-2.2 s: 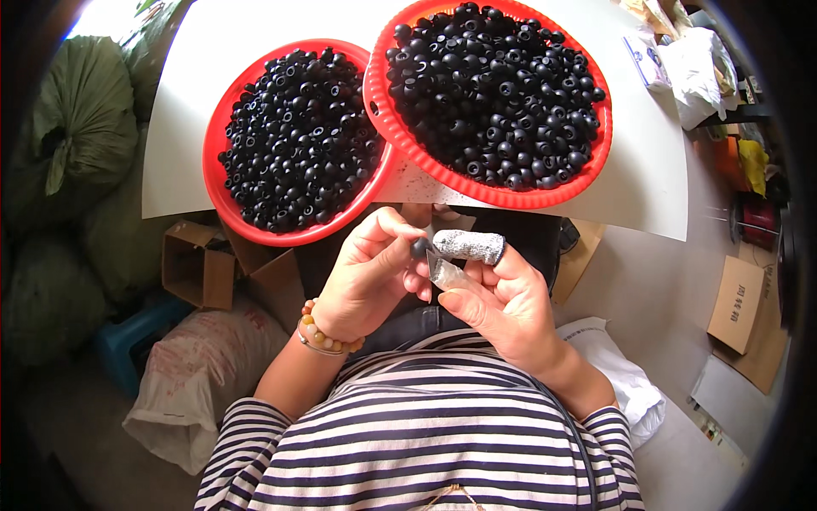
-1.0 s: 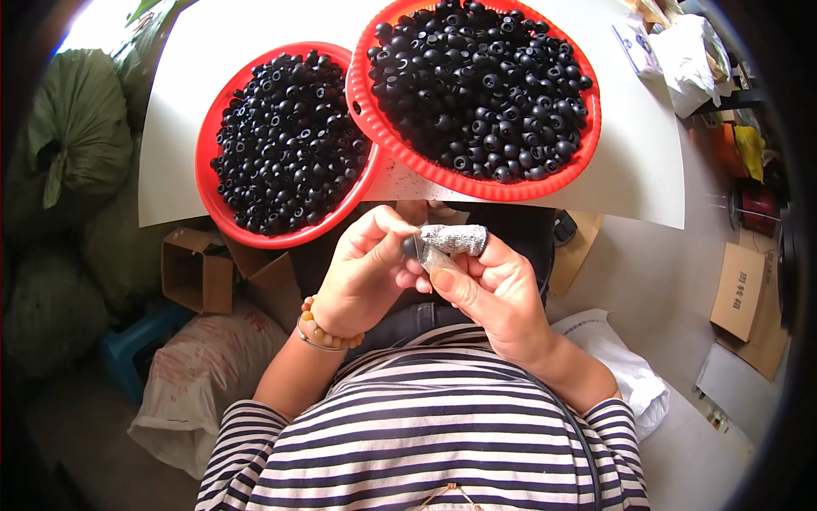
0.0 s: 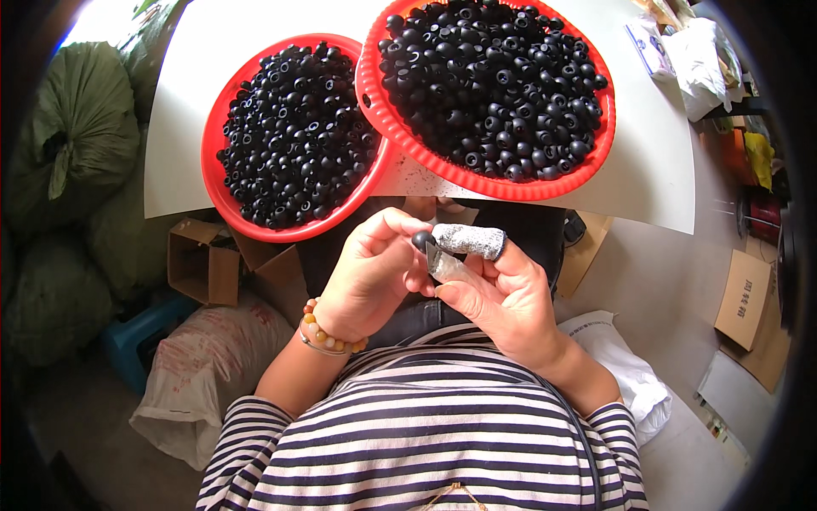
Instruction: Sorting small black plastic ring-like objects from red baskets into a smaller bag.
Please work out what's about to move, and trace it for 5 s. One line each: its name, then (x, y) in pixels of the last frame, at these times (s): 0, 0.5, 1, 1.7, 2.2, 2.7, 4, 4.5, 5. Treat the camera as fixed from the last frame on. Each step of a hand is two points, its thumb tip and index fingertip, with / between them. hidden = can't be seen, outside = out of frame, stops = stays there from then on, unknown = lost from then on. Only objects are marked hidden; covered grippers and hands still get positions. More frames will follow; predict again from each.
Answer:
small blade with taped handle: (444, 266) (441, 266) (444, 265) (445, 262) (446, 263) (435, 266) (453, 269) (472, 236) (446, 268)
black plastic bead: (423, 241) (424, 241) (425, 240) (428, 238) (431, 243) (417, 233) (426, 253) (442, 269) (422, 243)
left hand: (402, 235)/(421, 226) (409, 243)/(420, 230) (412, 239)/(418, 230) (413, 241)/(416, 226) (417, 246)/(419, 233) (402, 231)/(415, 230) (406, 239)/(426, 254) (426, 258)/(439, 271) (408, 242)/(417, 228)
right hand: (449, 291)/(440, 237) (448, 294)/(439, 240) (449, 293)/(440, 240) (452, 289)/(443, 239) (456, 289)/(445, 241) (446, 290)/(435, 242) (462, 293)/(452, 240) (461, 256)/(445, 230) (460, 282)/(446, 240)

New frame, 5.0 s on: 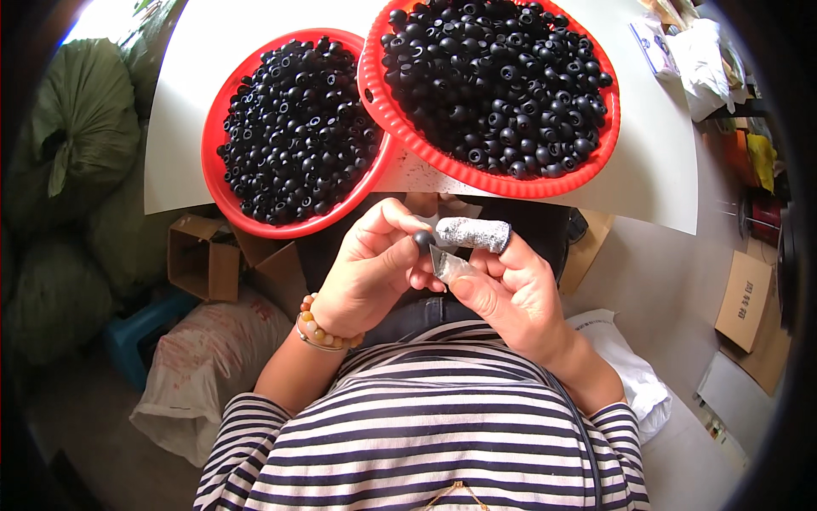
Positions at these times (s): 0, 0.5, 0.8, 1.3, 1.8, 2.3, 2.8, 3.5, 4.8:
left hand: (409, 240)/(419, 226) (407, 239)/(414, 229) (410, 238)/(415, 228) (413, 246)/(414, 233) (404, 237)/(411, 228) (406, 237)/(410, 226) (412, 242)/(415, 229) (392, 220)/(419, 242) (398, 230)/(420, 247)

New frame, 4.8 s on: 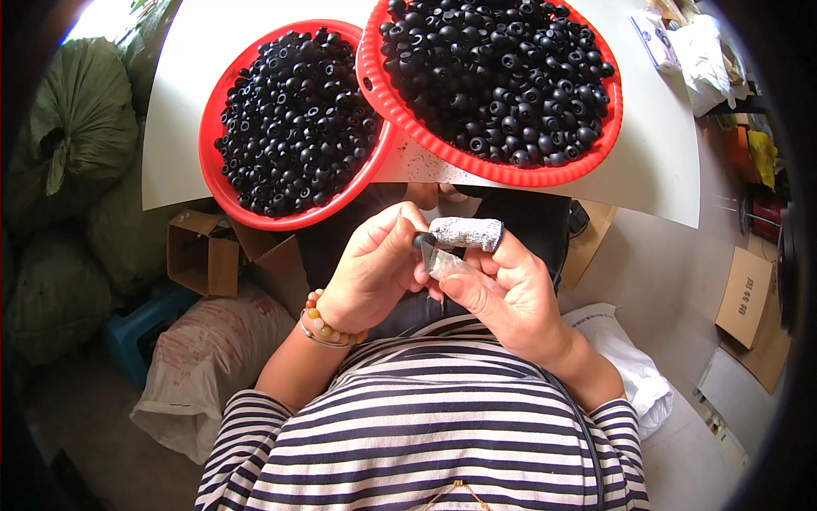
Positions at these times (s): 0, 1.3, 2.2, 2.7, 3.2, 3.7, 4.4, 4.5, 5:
small blade with taped handle: (442, 264) (448, 257) (444, 259) (443, 257) (447, 257) (451, 252) (453, 248) (457, 234) (457, 229)
black plastic bead: (424, 240) (424, 245) (430, 231) (430, 230) (430, 230) (431, 229) (431, 229) (427, 229) (447, 253)
left hand: (399, 220)/(421, 237) (405, 219)/(425, 237) (410, 225)/(422, 217) (411, 223)/(421, 218) (414, 226)/(419, 215) (415, 229)/(417, 216) (415, 225)/(421, 218) (412, 228)/(423, 221) (433, 242)/(443, 241)
right hand: (451, 281)/(441, 239) (457, 276)/(440, 238) (457, 277)/(446, 236) (457, 274)/(446, 239) (457, 273)/(448, 235) (461, 270)/(449, 233) (465, 264)/(450, 233) (478, 249)/(460, 222) (459, 242)/(446, 214)

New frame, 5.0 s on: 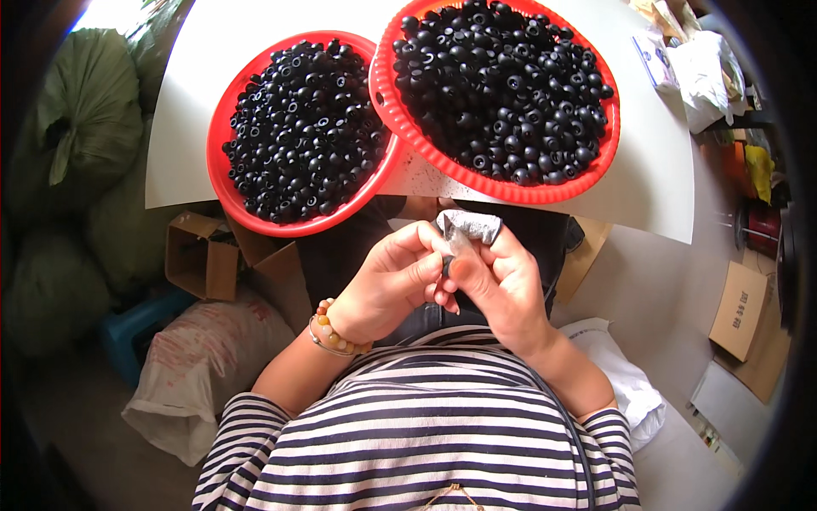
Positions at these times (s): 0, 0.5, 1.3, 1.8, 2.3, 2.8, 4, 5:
small blade with taped handle: (458, 243) (447, 248) (452, 257) (452, 259) (461, 260) (473, 260) (446, 277) (441, 265)
black plastic bead: (448, 266) (338, 189) hidden hidden hidden hidden hidden hidden
black plastic bead: hidden hidden hidden hidden (431, 191) (409, 242) (427, 252) (425, 241)
left hand: (435, 255)/(444, 254) (321, 193)/(326, 190) (403, 146)/(405, 126) (459, 135)/(463, 117) (425, 198)/(429, 176) (413, 257)/(408, 227) (416, 257)/(422, 242) (419, 245)/(418, 233)
right hand: (460, 255)/(448, 228) (450, 261)/(444, 247) (451, 267)/(444, 250) (452, 269)/(447, 259) (466, 266)/(454, 244) (479, 278)/(470, 235) (460, 303)/(446, 252) (451, 289)/(441, 241)

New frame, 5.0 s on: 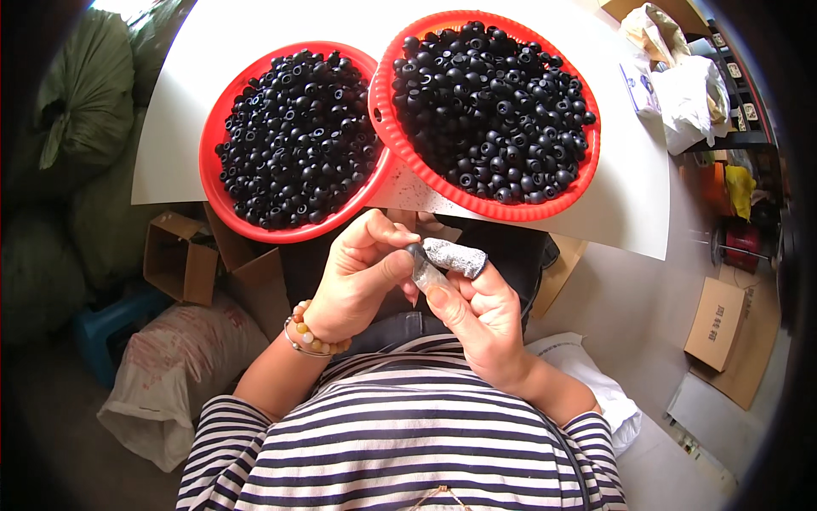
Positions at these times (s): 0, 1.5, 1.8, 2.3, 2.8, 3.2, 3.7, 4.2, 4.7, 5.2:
small blade with taped handle: (428, 275) (428, 276) (436, 278) (428, 286) (430, 282) (432, 278) (439, 251) (441, 253) stops
left hand: (408, 255)/(407, 244) (390, 236)/(404, 242) (378, 230)/(406, 252) (389, 234)/(414, 257) (390, 233)/(408, 261) (392, 236)/(409, 263) (415, 250)/(447, 266) (422, 259)/(435, 283) (332, 185)/(332, 190) (279, 149)/(273, 139)
right hand: (437, 297)/(428, 252) (438, 299)/(421, 260) (448, 302)/(443, 247) (437, 304)/(429, 263) (438, 303)/(425, 265) (442, 300)/(426, 259) (441, 271)/(427, 243) (444, 273)/(422, 244) (442, 264)/(434, 264) (442, 261)/(437, 261)

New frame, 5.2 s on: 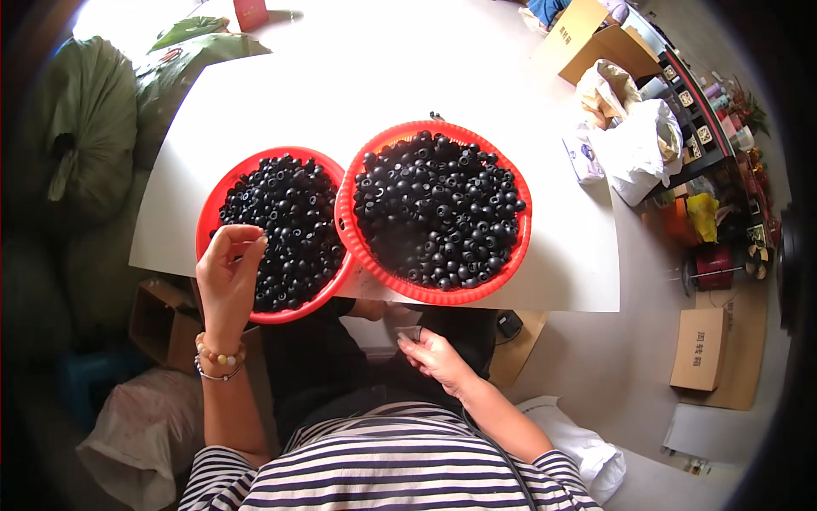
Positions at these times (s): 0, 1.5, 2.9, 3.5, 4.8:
small blade with taped handle: (403, 336) (398, 340) (391, 344) (390, 337) (384, 346)
black plastic bead: hidden (436, 252) (363, 332) (377, 334) (370, 326)
left hand: (266, 245)/(261, 236) (428, 264)/(424, 251) (354, 329)/(363, 324) (363, 330)/(372, 325) (361, 328)/(368, 319)
right hand: (402, 340)/(398, 340) (395, 346)/(392, 347) (407, 354)/(394, 320) (396, 352)/(383, 323) (382, 366)/(381, 332)

